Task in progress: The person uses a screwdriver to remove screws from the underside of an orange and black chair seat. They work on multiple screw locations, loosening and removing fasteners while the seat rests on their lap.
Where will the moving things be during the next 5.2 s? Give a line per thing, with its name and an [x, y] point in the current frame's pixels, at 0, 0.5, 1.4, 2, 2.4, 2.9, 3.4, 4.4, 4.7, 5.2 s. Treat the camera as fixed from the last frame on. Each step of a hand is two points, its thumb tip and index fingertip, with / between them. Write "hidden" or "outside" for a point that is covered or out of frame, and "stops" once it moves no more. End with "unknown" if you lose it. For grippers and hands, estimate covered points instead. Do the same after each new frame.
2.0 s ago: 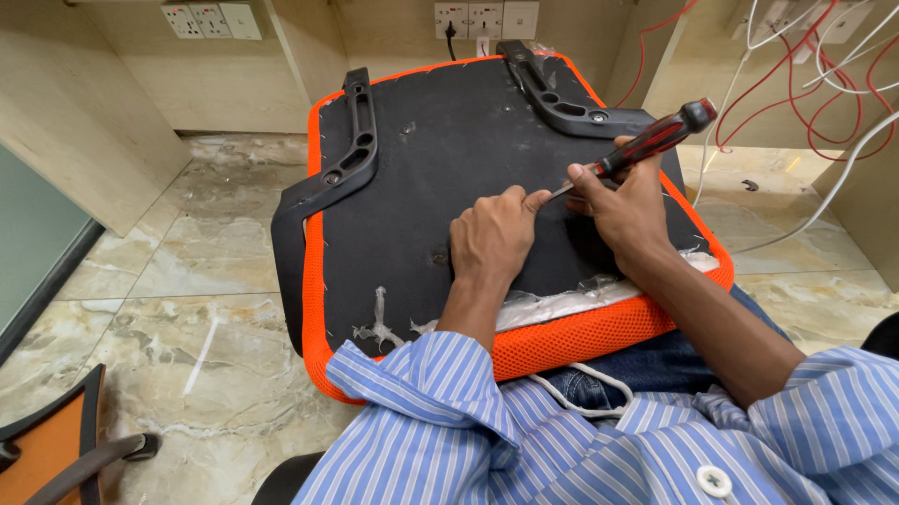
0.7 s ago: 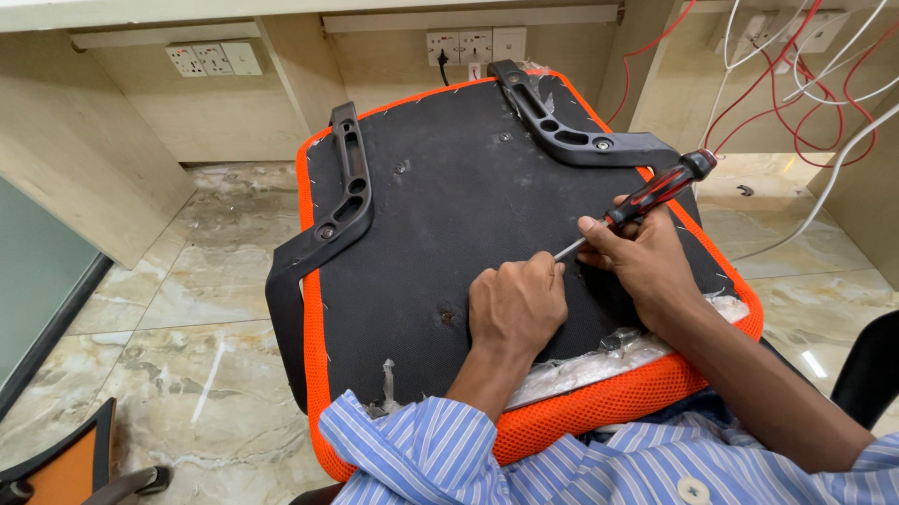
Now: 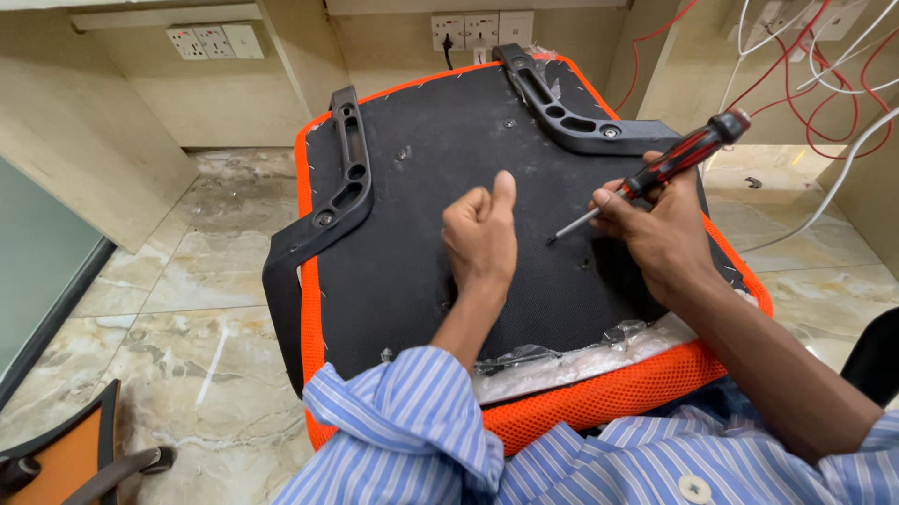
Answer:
red and black screwdriver: [650, 177] [661, 102] [565, 87] [517, 93] [526, 96] [513, 70] [522, 43] [518, 45] [524, 58] [522, 48]
left hand: [506, 172]/[488, 230] [452, 126]/[472, 142] [511, 144]/[510, 140] [509, 150]/[506, 141] [506, 147]/[502, 142] [501, 129]/[503, 122] [506, 129]/[504, 135] [508, 131]/[510, 141] [511, 139]/[501, 139] [508, 141]/[494, 152]
right hand: [602, 197]/[648, 158] [639, 96]/[649, 86] [544, 89]/[566, 70] [506, 94]/[520, 100] [502, 87]/[523, 91] [490, 77]/[516, 60] [499, 50]/[514, 15] [488, 29]/[521, 22] [486, 64]/[526, 18] [501, 59]/[524, 12]

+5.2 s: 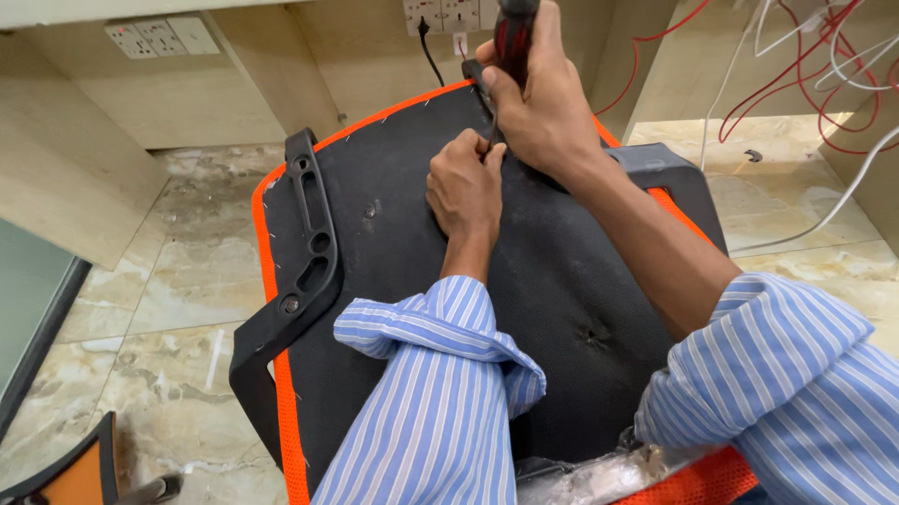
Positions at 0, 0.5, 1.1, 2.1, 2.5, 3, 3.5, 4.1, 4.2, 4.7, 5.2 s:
red and black screwdriver: [510, 56] [511, 90] [537, 97] [572, 83] [573, 88] [564, 84] [542, 78] [535, 99] [530, 102] [529, 117] [512, 83]
left hand: [501, 148]/[487, 161] [511, 151]/[506, 152] [518, 150]/[513, 141] [531, 137]/[519, 144] [529, 137]/[520, 149] [525, 135]/[523, 147] [527, 145]/[518, 153] [523, 142]/[518, 160] [519, 143]/[518, 159] [524, 148]/[518, 150] [509, 140]/[501, 136]
right hand: [488, 69]/[510, 17] [470, 94]/[505, 96] [503, 94]/[526, 111] [544, 95]/[584, 71] [545, 101]/[581, 73] [537, 95]/[580, 59] [513, 92]/[549, 42] [526, 93]/[536, 87] [519, 93]/[533, 118] [532, 81]/[534, 108] [506, 79]/[512, 72]

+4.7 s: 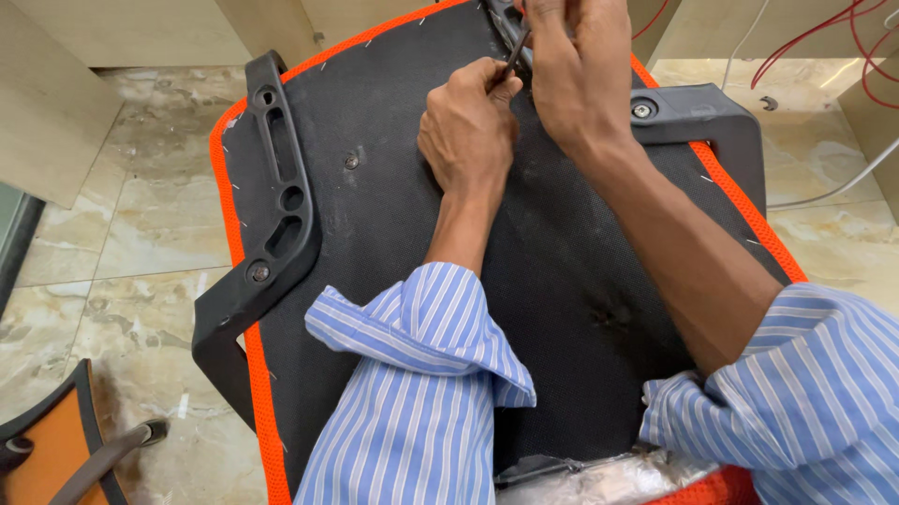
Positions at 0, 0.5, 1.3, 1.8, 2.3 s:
red and black screwdriver: [525, 31] outside outside [488, 26] [510, 31]
left hand: [517, 75]/[508, 77] [497, 62]/[487, 57] [502, 67]/[499, 58] [497, 64]/[489, 91] [500, 81]/[492, 76]
right hand: outside/[532, 18] outside outside/[484, 1] [436, 17]/[477, 50] [478, 12]/[492, 31]

